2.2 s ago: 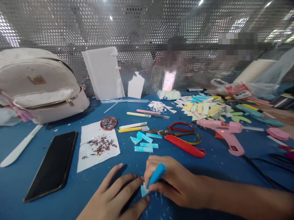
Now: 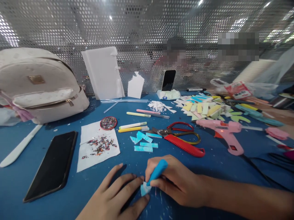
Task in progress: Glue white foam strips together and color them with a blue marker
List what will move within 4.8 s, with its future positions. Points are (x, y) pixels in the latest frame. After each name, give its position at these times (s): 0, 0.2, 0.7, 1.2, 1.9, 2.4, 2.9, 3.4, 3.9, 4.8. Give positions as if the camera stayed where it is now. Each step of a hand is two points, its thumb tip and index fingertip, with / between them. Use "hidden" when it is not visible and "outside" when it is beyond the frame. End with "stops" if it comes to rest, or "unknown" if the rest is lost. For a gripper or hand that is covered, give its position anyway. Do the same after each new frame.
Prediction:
blue marker: (157, 172) (161, 171) (160, 172) (157, 172) (163, 177) (158, 180) (157, 175) (158, 170) stops
right hand: (154, 184)/(149, 184) (154, 183)/(150, 184) (154, 186)/(149, 186) (154, 183)/(150, 186) (157, 194)/(150, 192) (157, 195)/(149, 193) (154, 189)/(147, 189) (156, 184)/(151, 187) (155, 180)/(152, 187) (155, 179)/(149, 185)

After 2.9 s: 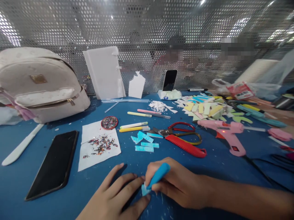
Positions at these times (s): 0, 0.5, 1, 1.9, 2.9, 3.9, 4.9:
blue marker: (158, 175) (160, 170) (160, 169) (161, 169) (161, 171) (160, 172) (161, 174)
left hand: (146, 201)/(149, 195) (143, 202)/(150, 196) (142, 207)/(151, 195) (143, 204)/(151, 196) (142, 201)/(150, 196) (143, 202)/(150, 195) (143, 207)/(151, 197)
right hand: (156, 189)/(148, 189) (158, 185)/(152, 187) (156, 180)/(153, 187) (156, 179)/(150, 185) (159, 185)/(152, 190) stops

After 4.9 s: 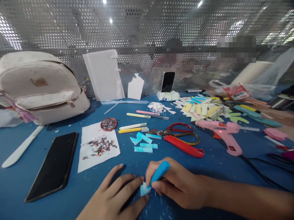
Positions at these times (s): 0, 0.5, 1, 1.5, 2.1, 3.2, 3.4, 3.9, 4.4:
blue marker: (159, 174) (158, 170) (158, 170) (156, 168) (153, 166) (153, 167) (153, 166) (153, 170) (154, 171)
left hand: (141, 206)/(150, 196) (140, 205)/(150, 196) (143, 205)/(149, 196) (141, 204)/(149, 196) (142, 200)/(148, 196) (142, 202)/(149, 196) (141, 203)/(149, 196) (142, 203)/(149, 196) (143, 202)/(149, 197)
right hand: (156, 185)/(150, 190) (154, 181)/(150, 190) (153, 180)/(150, 189) (153, 178)/(149, 188) (152, 178)/(150, 187) (150, 175)/(151, 185) (151, 175)/(151, 185) (153, 177)/(149, 186) (153, 178)/(150, 186)

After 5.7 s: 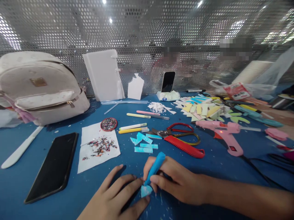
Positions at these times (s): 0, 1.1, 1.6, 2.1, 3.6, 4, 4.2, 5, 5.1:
right hand: (151, 179)/(148, 186) (151, 183)/(149, 192) (152, 182)/(152, 195) (150, 183)/(154, 197) (150, 183)/(165, 199) (152, 185)/(163, 200) (152, 185)/(165, 200) (151, 180)/(148, 189) (151, 181)/(148, 190)

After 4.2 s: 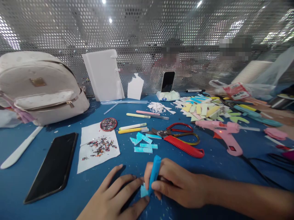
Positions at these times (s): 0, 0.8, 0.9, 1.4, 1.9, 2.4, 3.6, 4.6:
right hand: (152, 185)/(165, 200) (150, 180)/(147, 189) (151, 181)/(148, 189) (152, 179)/(149, 190) (152, 178)/(148, 188) (152, 178)/(149, 188) (150, 176)/(151, 187) (147, 177)/(148, 187)

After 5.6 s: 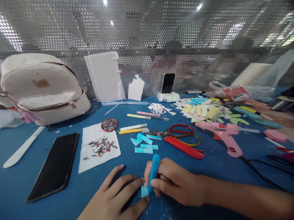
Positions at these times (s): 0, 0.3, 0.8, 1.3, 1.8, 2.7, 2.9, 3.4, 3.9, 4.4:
blue marker: (153, 172) (154, 171) (154, 171) (155, 171) (154, 163) (154, 165) (153, 166) (154, 167) (154, 170) (155, 168)
right hand: (150, 180)/(148, 189) (149, 179)/(147, 189) (150, 180)/(148, 189) (151, 179)/(147, 187) (149, 170)/(145, 179) (149, 172)/(146, 181) (149, 173)/(146, 181) (150, 174)/(146, 183) stops

